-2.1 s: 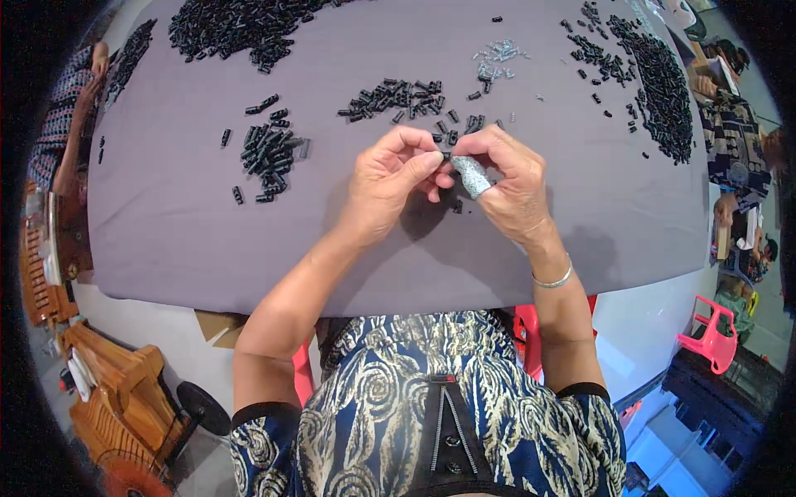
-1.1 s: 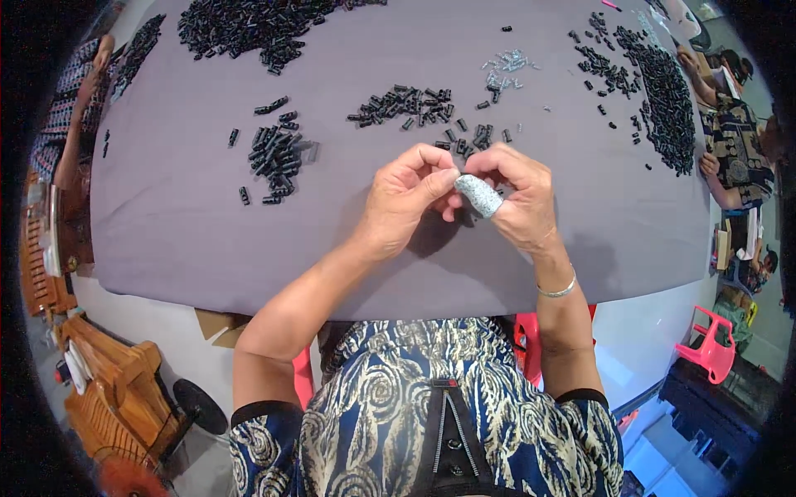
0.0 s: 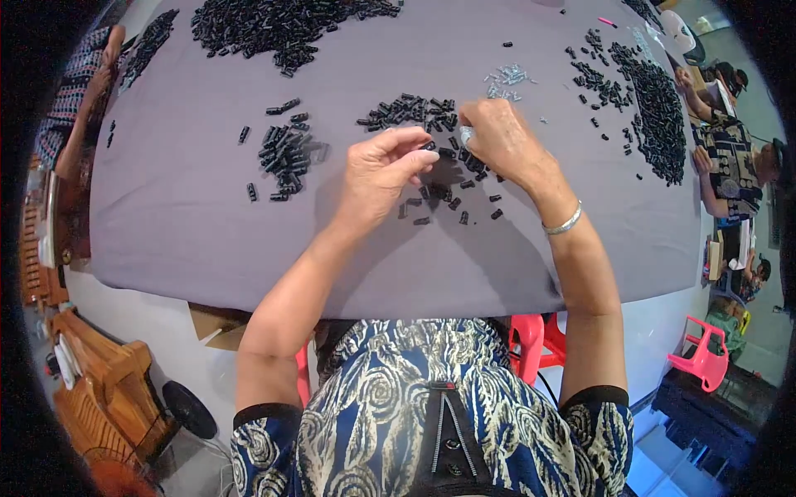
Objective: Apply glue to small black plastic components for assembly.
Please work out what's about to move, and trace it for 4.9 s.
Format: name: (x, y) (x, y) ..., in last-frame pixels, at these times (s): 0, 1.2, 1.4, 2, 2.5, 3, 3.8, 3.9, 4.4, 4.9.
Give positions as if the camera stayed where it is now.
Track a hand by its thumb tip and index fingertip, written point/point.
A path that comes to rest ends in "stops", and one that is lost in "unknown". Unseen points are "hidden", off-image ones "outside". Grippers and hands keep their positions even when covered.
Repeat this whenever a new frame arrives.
small black plastic cylinder: (430, 147) (434, 154) (436, 156) (433, 155) (450, 166) hidden hidden hidden hidden hidden
left hand: (428, 153)/(432, 140) (436, 163)/(438, 147) (437, 164)/(438, 150) (432, 163)/(434, 150) (451, 178)/(454, 155) (459, 200)/(463, 173) (288, 153)/(286, 134) (302, 157)/(299, 137) (405, 166)/(410, 150) (431, 160)/(436, 149)
right hand: (476, 128)/(471, 121) (448, 150)/(443, 142) (448, 151)/(445, 145) (448, 153)/(441, 145) (456, 155)/(435, 173) (461, 178)/(426, 192) (563, 132)/(561, 149) (568, 134)/(565, 145) (567, 136)/(566, 142) (562, 132)/(564, 136)

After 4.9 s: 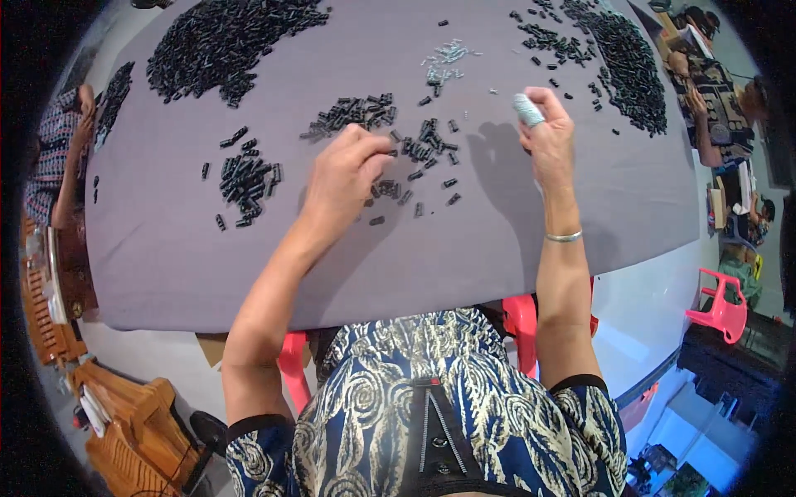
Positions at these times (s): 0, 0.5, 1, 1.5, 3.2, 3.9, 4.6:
small black plastic cylinder: (393, 153) (394, 151) (404, 166) (409, 161) (380, 144) (400, 152) (401, 153)
left hand: (381, 158)/(385, 145) (391, 161)/(391, 149) (398, 173)/(403, 163) (404, 170)/(407, 157) (376, 152)/(380, 139) (395, 163)/(400, 150) (397, 166)/(400, 149)
right hand: (518, 100)/(521, 104) (483, 115)/(478, 105) (477, 124)/(480, 115) (421, 152)/(421, 143) (483, 127)/(480, 121) (425, 150)/(425, 138) (412, 155)/(415, 141)

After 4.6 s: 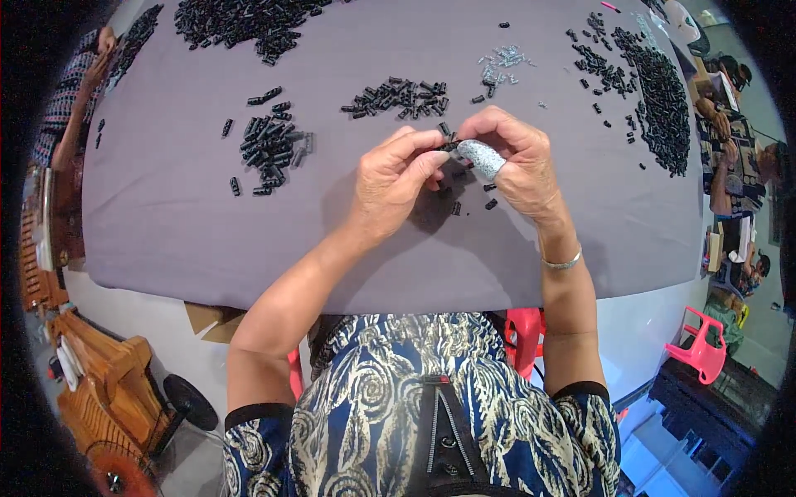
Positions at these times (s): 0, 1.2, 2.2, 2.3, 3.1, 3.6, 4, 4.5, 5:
left hand: (439, 159)/(445, 143) (442, 163)/(453, 150) (459, 193)/(466, 170) (459, 199)/(466, 175) (287, 130)/(283, 114) (418, 149)/(422, 127) (426, 135)/(432, 116) (372, 109)/(372, 94) (413, 131)/(415, 118)
right hand: (461, 151)/(466, 138) (464, 162)/(460, 152) (468, 179)/(425, 176) (473, 186)/(430, 181) (492, 130)/(485, 122) (479, 136)/(472, 129) (479, 122)/(478, 116) (502, 143)/(494, 134) (481, 165)/(463, 153)

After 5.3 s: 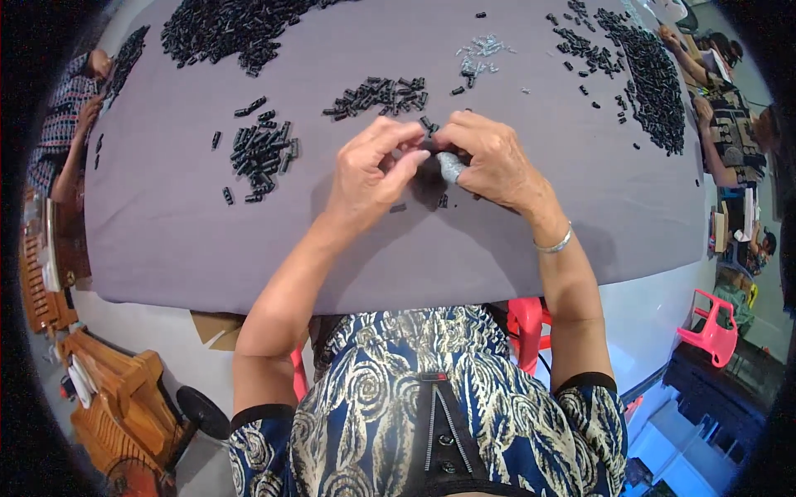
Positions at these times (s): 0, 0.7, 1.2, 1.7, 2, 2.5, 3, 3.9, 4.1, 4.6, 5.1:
small black plastic cylinder: (429, 145) (420, 153) (419, 147) (412, 135) (410, 132) (403, 132) (403, 130) (427, 144) (430, 147) (433, 150) (420, 146)
left hand: (420, 155)/(422, 135) (411, 160)/(419, 144) (409, 156)/(414, 145) (407, 143)/(412, 135) (408, 143)/(410, 131) (399, 142)/(404, 127) (400, 139)/(405, 126) (418, 153)/(425, 137) (423, 156)/(428, 141) (425, 160)/(432, 145) (419, 157)/(425, 140)
right hand: (454, 155)/(447, 143) (433, 158)/(435, 145) (481, 120)/(474, 111) (469, 77)/(482, 78) (493, 101)/(496, 103) (553, 96)/(551, 91) (504, 66)/(504, 58) (447, 139)/(453, 144) (449, 143)/(453, 147) (452, 144)/(455, 150) (435, 144)/(436, 146)

